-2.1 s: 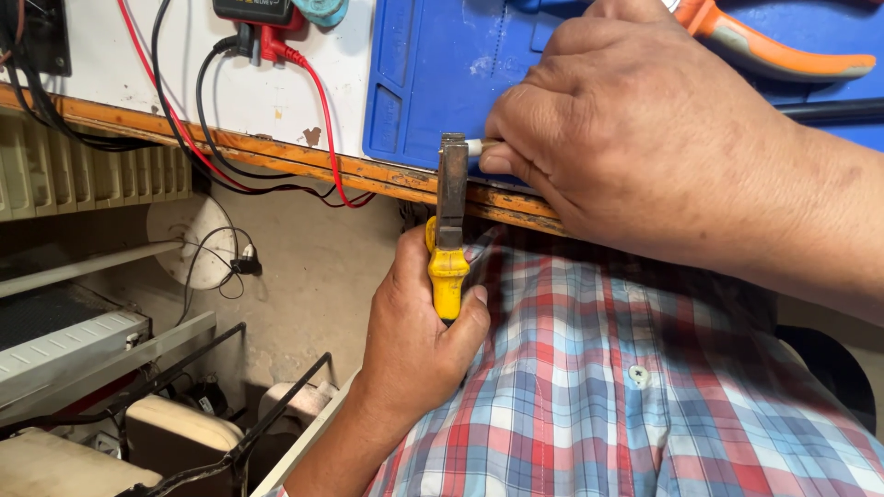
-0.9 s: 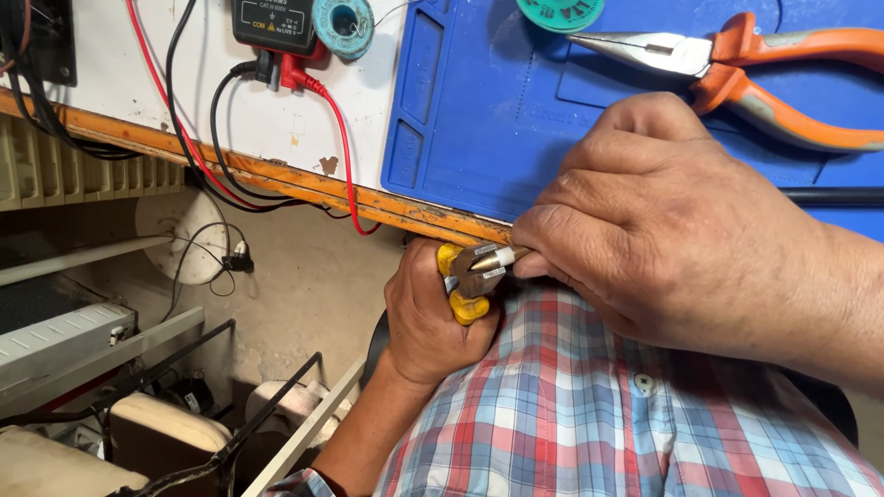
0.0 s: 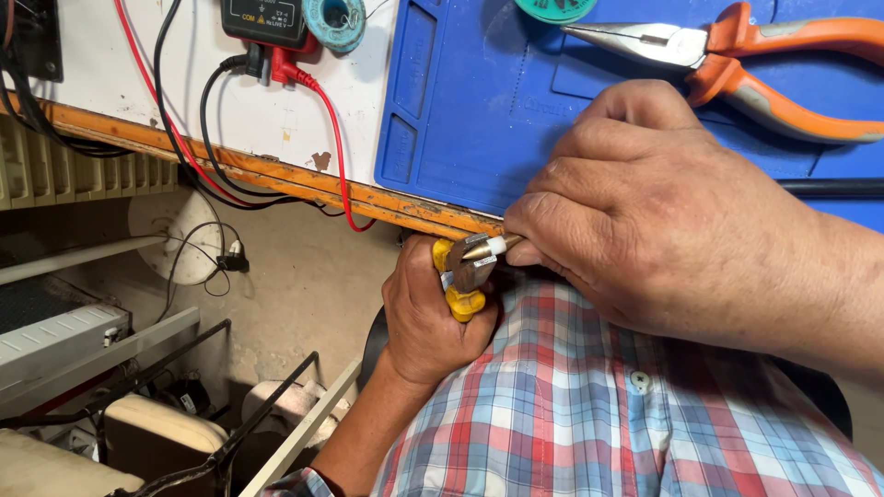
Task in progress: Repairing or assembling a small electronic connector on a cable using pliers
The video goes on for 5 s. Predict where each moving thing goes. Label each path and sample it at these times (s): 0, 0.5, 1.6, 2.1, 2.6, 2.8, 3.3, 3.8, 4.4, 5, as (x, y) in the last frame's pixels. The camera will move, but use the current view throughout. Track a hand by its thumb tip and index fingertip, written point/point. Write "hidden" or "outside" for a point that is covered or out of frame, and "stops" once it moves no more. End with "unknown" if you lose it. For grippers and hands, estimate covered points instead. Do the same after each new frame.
yellow and black handled pliers: (460, 282) (461, 281) (462, 278) (458, 281) (366, 234) (421, 101) (411, 112) stops
brass connector pin with white sleeve: (496, 246) (495, 245) (496, 239) (494, 239) (497, 220) (500, 214) (491, 214) (494, 218) (498, 218) (504, 220)
black rod-like cable with yellow wire end: (820, 188) (822, 187) (813, 189) (812, 188) (829, 199) (839, 205) (790, 196) stops
left hand: (483, 294)/(440, 244) (488, 293)/(440, 239) (486, 292)/(441, 238) (482, 294)/(440, 238) (405, 258)/(322, 172) (448, 146)/(370, 47) (492, 227)/(459, 216) (489, 227)/(451, 241) (494, 225)/(438, 251) (506, 223)/(460, 234)
right hand: (498, 247)/(536, 239) (501, 252)/(538, 236) (492, 250)/(529, 224) (492, 248)/(527, 223) (504, 234)/(519, 205) (505, 229)/(521, 202) (487, 230)/(518, 197) (489, 226)/(526, 196) (491, 219)/(535, 202) (496, 216)/(544, 205)

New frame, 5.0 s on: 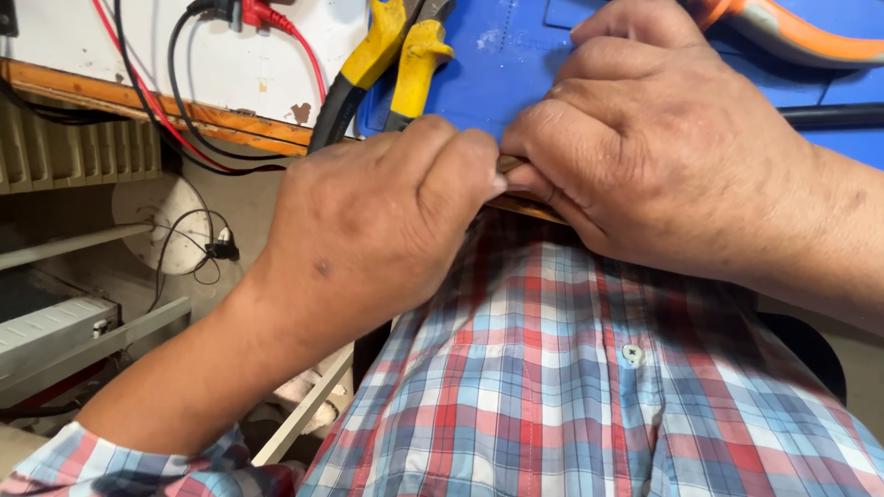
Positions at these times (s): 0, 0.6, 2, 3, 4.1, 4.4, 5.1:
brass connector pin with white sleeve: (500, 166) hidden (500, 158) (474, 136) (487, 150) (487, 154) (480, 151)
black rod-like cable with yellow wire end: (820, 117) (823, 120) (588, 142) (860, 115) outside outside (883, 102)
left hand: (502, 168)/(453, 181) (512, 166)/(461, 164) (490, 155)/(438, 177) (475, 147)/(466, 136) (482, 159)/(477, 136) (481, 160)/(480, 130) (472, 159)/(473, 129)
right hand: (490, 163)/(542, 150) (492, 168)/(540, 145) (514, 174)/(520, 137) (482, 134)/(529, 116) (487, 171)/(545, 120) (489, 161)/(552, 143) (487, 159)/(538, 127)

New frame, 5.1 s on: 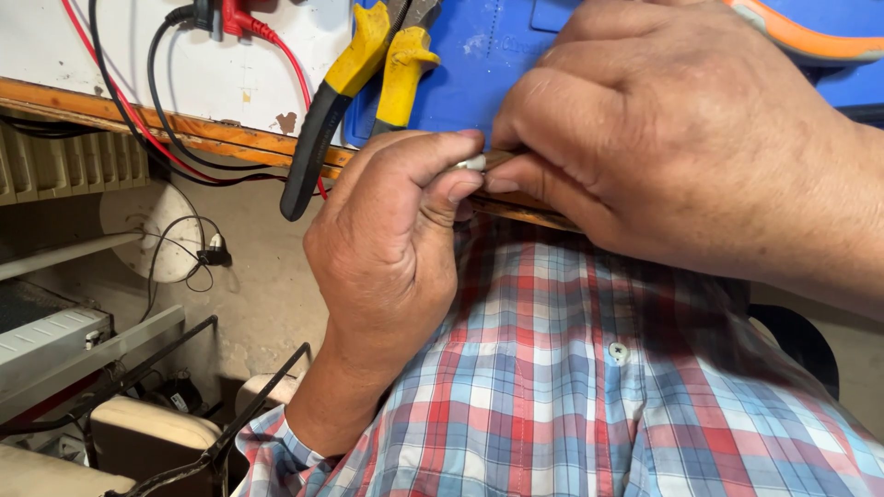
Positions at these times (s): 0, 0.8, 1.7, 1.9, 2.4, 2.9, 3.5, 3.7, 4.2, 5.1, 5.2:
brass connector pin with white sleeve: (475, 163) (476, 161) (470, 158) (469, 156) (473, 155) (471, 156) (474, 153) (473, 156) (470, 149) stops
black rod-like cable with yellow wire end: (859, 115) (846, 120) (836, 120) (840, 117) (833, 120) (836, 118) (855, 115) (853, 120) (868, 112) hidden hidden
left hand: (467, 172)/(467, 141) (465, 167)/(467, 140) (465, 164)/(465, 135) (463, 161)/(467, 135) (463, 161)/(465, 134) (463, 161)/(464, 134) (467, 159)/(468, 135) (465, 162)/(466, 136) (459, 150)/(463, 138) stops
right hand: (481, 170)/(531, 138) (476, 179)/(519, 133) (476, 164)/(511, 136) (485, 171)/(499, 141) (473, 181)/(499, 122) (474, 162)/(520, 136) (489, 169)/(507, 138) (485, 166)/(517, 146) (494, 165)/(516, 128) (487, 162)/(513, 126) (491, 162)/(496, 147)

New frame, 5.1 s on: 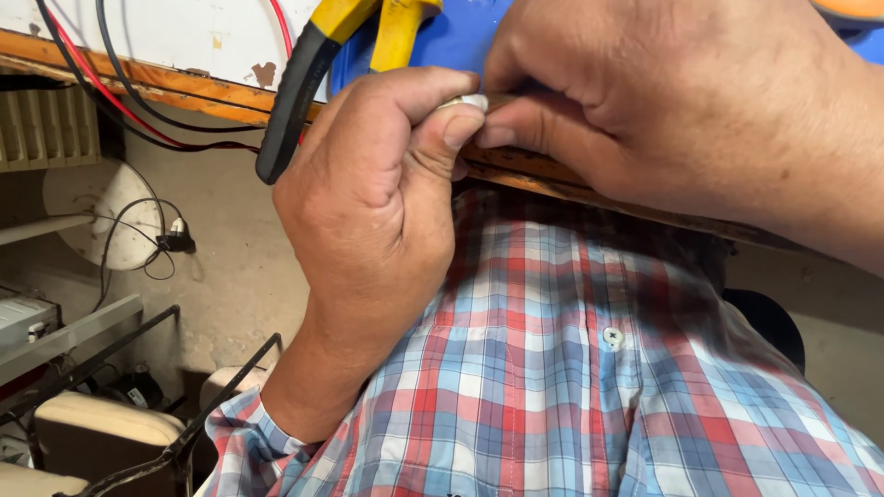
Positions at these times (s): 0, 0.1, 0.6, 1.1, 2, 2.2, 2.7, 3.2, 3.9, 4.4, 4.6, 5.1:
brass connector pin with white sleeve: (474, 102) (474, 105) (474, 104) (477, 102) (473, 110) (476, 107) (477, 94) (485, 99) (491, 103) (498, 107) (498, 105) (486, 103)
black rod-like cable with yellow wire end: hidden hidden hidden outside (559, 101) (573, 98) (599, 101) outside outside outside outside outside
left hand: (463, 104)/(465, 95) (463, 104)/(466, 90) (463, 105)/(467, 85) (460, 104)/(464, 78) (434, 108)/(448, 76) (430, 108)/(448, 78) (432, 98)/(447, 73) (442, 87)/(454, 87) (463, 93)/(474, 104) (464, 91)/(469, 116) (464, 86)/(470, 116) (441, 79)/(464, 105)
right hand: (485, 128)/(513, 89) (491, 127)/(494, 112) (496, 118)/(497, 95) (486, 129)/(502, 82) (531, 123)/(569, 87) (546, 116)/(578, 82) (553, 133)/(572, 64) (518, 115)/(535, 88) (512, 86)/(517, 104) (502, 118)/(514, 104) (518, 103)/(532, 101) (520, 110)/(542, 105)

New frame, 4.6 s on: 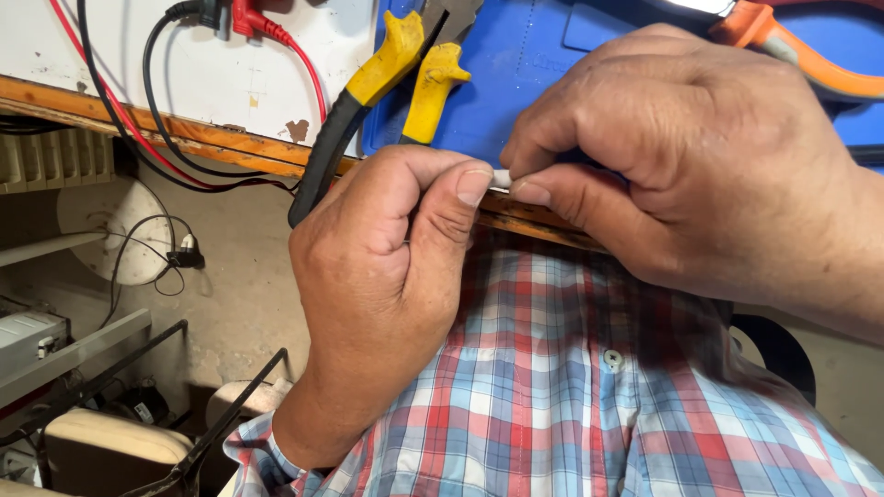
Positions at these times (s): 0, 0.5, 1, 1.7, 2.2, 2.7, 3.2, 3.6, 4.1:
brass connector pin with white sleeve: (499, 178) (488, 175) (499, 173) (497, 175) (485, 173) (482, 171) (479, 171) (475, 166) (451, 160)
black rod-like cable with yellow wire end: (867, 156) (878, 149) hidden hidden (569, 162) (608, 161) stops
left hand: (471, 169)/(475, 185) (451, 166)/(469, 177) (468, 176)/(479, 165) (468, 183)/(471, 163) (477, 185)/(473, 152) (464, 176)/(469, 158) (459, 172)/(467, 160) (455, 171)/(463, 154) (423, 157)/(439, 145)
right hand: (516, 174)/(528, 171) (518, 177)/(537, 173) (536, 165)/(539, 152) (534, 170)/(544, 156) (536, 182)/(556, 155) (549, 176)/(551, 157) (546, 173)/(554, 154) (545, 174)/(552, 152) (548, 173)/(567, 150)

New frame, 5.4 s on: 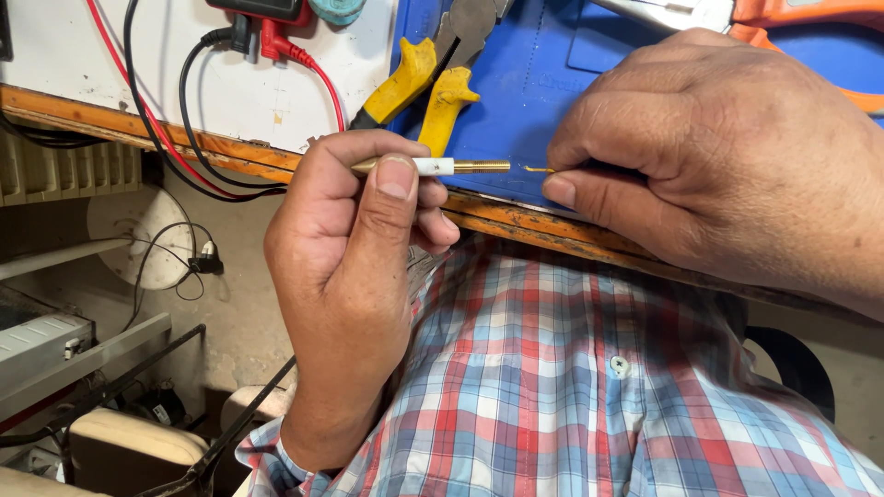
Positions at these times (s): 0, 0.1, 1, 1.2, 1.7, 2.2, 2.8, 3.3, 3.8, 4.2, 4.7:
brass connector pin with white sleeve: (432, 167) (433, 168) (419, 207) (423, 243) (539, 332) (563, 346) (560, 356) (557, 331) (559, 332) (575, 339) (584, 344)
black rod-like cable with yellow wire end: (608, 170) (607, 171) (593, 150) (598, 151) (747, 215) hidden hidden hidden hidden hidden hidden
left hand: (392, 159)/(418, 156) (394, 161)/(419, 157) (388, 212)/(407, 191) (391, 251)/(416, 225) (528, 339)/(532, 315) (569, 365)/(561, 343) (552, 346)/(561, 339) (561, 346)/(560, 331) (546, 333)/(563, 319) (561, 333)/(579, 323) (567, 335)/(587, 325)
right hand: (547, 186)/(561, 175) (546, 184)/(558, 176) (550, 171)/(564, 134) (571, 162)/(579, 118) (550, 344)/(558, 317) (573, 349)/(586, 356) (597, 356)/(599, 348) (578, 352)/(588, 351) (584, 361)/(582, 342) (594, 363)/(625, 388) (612, 374)/(627, 389)

